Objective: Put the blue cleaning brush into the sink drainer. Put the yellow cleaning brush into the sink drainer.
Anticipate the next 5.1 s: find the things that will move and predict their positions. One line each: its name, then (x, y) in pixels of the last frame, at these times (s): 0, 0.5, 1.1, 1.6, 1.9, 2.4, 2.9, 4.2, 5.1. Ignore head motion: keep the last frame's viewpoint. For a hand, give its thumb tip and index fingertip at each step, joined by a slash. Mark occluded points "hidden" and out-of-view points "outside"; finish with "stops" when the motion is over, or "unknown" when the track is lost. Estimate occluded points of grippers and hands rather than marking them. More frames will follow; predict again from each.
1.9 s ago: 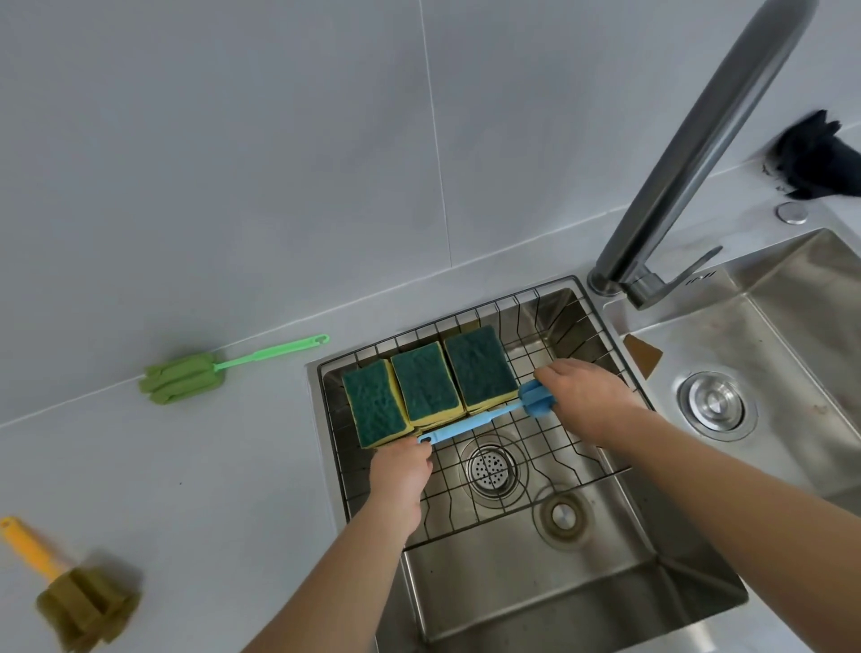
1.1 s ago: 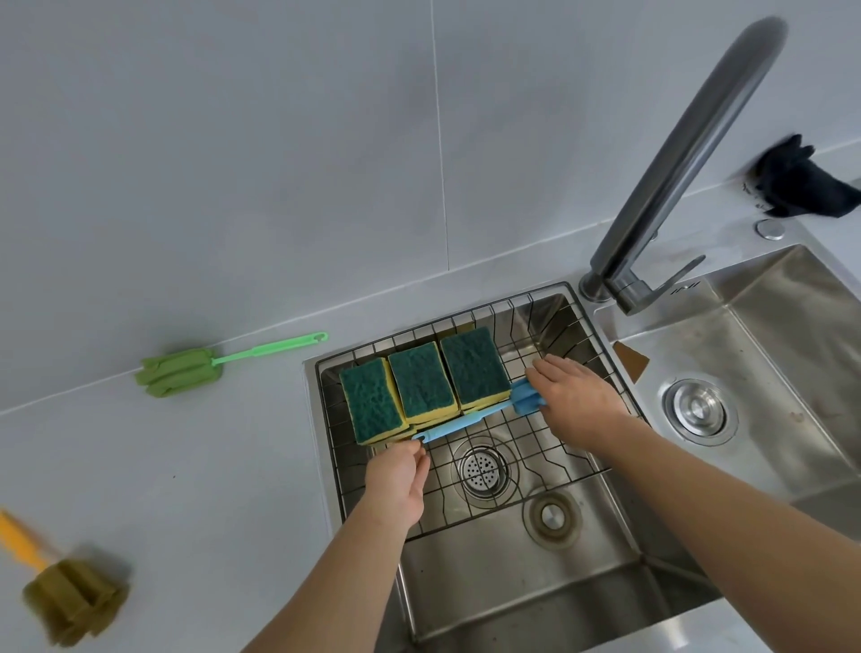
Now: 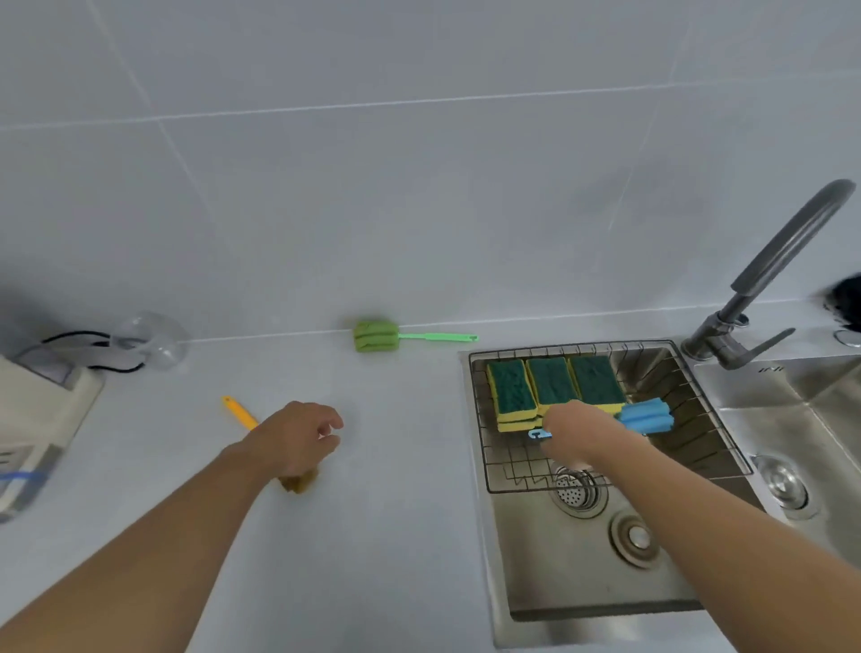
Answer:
yellow sponge cleaning brush: (253, 425) (253, 425) (253, 425) (266, 441) (262, 433) (298, 423) (406, 469) (587, 463) (568, 466)
left hand: (335, 434)/(339, 426) (198, 465)/(203, 448) (257, 461)/(256, 473) (261, 464)/(271, 465) (255, 460)/(264, 452) (267, 461)/(255, 438) (340, 507)/(345, 470) (529, 454)/(534, 438) (547, 442)/(535, 424)
right hand: (545, 440)/(557, 442) (389, 451)/(399, 437) (285, 456)/(307, 434) (285, 472)/(283, 474) (276, 475)/(266, 462) (310, 436)/(307, 413) (426, 413)/(426, 409) (705, 460)/(703, 443) (652, 447)/(656, 444)

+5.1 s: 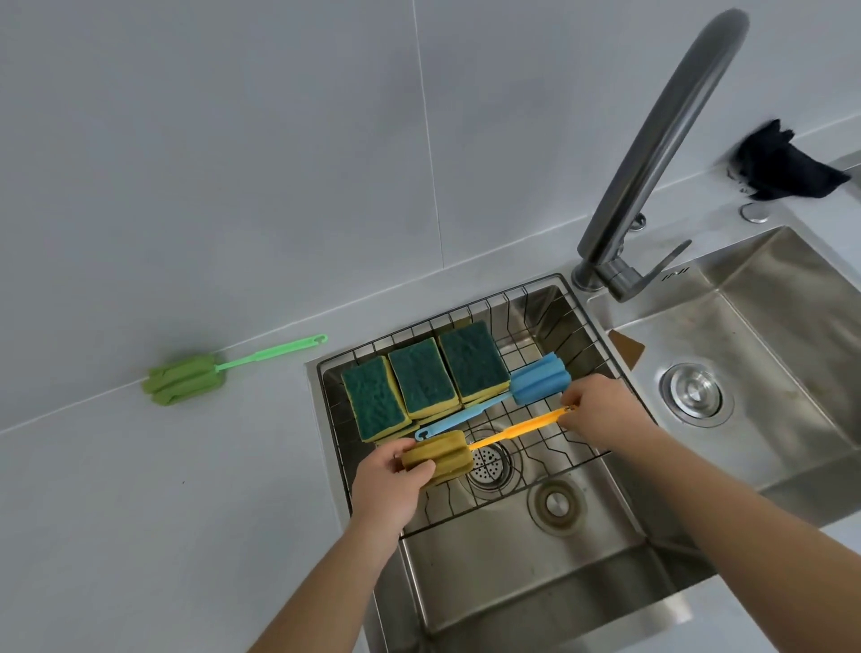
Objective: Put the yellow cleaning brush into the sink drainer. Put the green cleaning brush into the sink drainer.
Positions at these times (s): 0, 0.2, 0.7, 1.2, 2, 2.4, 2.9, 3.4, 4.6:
yellow sponge cleaning brush: (484, 442) (486, 444) (483, 441) (482, 432) (482, 436) (465, 446) stops
left hand: (432, 462)/(417, 437) (434, 451)/(415, 441) (429, 447)/(427, 474) (425, 453)/(427, 462) (421, 459)/(418, 481) (331, 520)/(329, 495) (155, 602)/(161, 564) (66, 575)/(76, 540) (177, 403)/(174, 369)
right hand: (559, 420)/(563, 415) (562, 418)/(564, 410) (560, 408)/(559, 395) (553, 414)/(554, 399) (558, 411)/(565, 419) (542, 439)/(541, 437) (411, 459)/(418, 458) (298, 428)/(309, 423) (293, 348)/(287, 345)

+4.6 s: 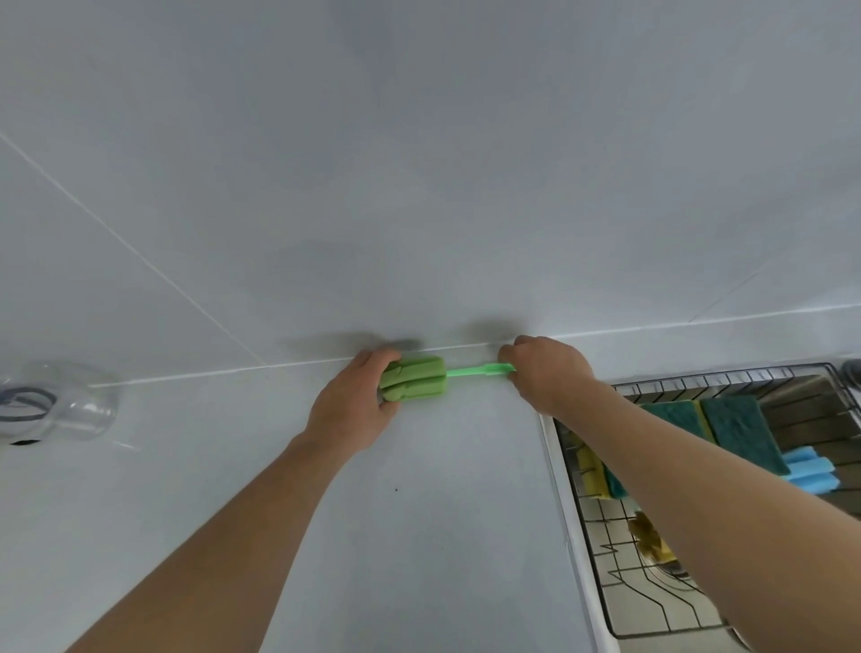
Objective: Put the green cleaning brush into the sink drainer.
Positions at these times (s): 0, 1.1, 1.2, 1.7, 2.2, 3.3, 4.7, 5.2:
green sponge cleaning brush: (449, 373) (557, 586) (587, 636) outside outside outside (778, 554) (767, 546)
left hand: (395, 396)/(397, 358) outside/(463, 563) outside/(495, 605) outside outside (743, 607)/(758, 596) (678, 580)/(658, 574) (665, 521)/(667, 536)
right hand: (520, 367)/(505, 360) (606, 554)/(591, 524) (631, 595)/(615, 564) outside outside outside (840, 532)/(820, 506) (827, 528)/(811, 501)

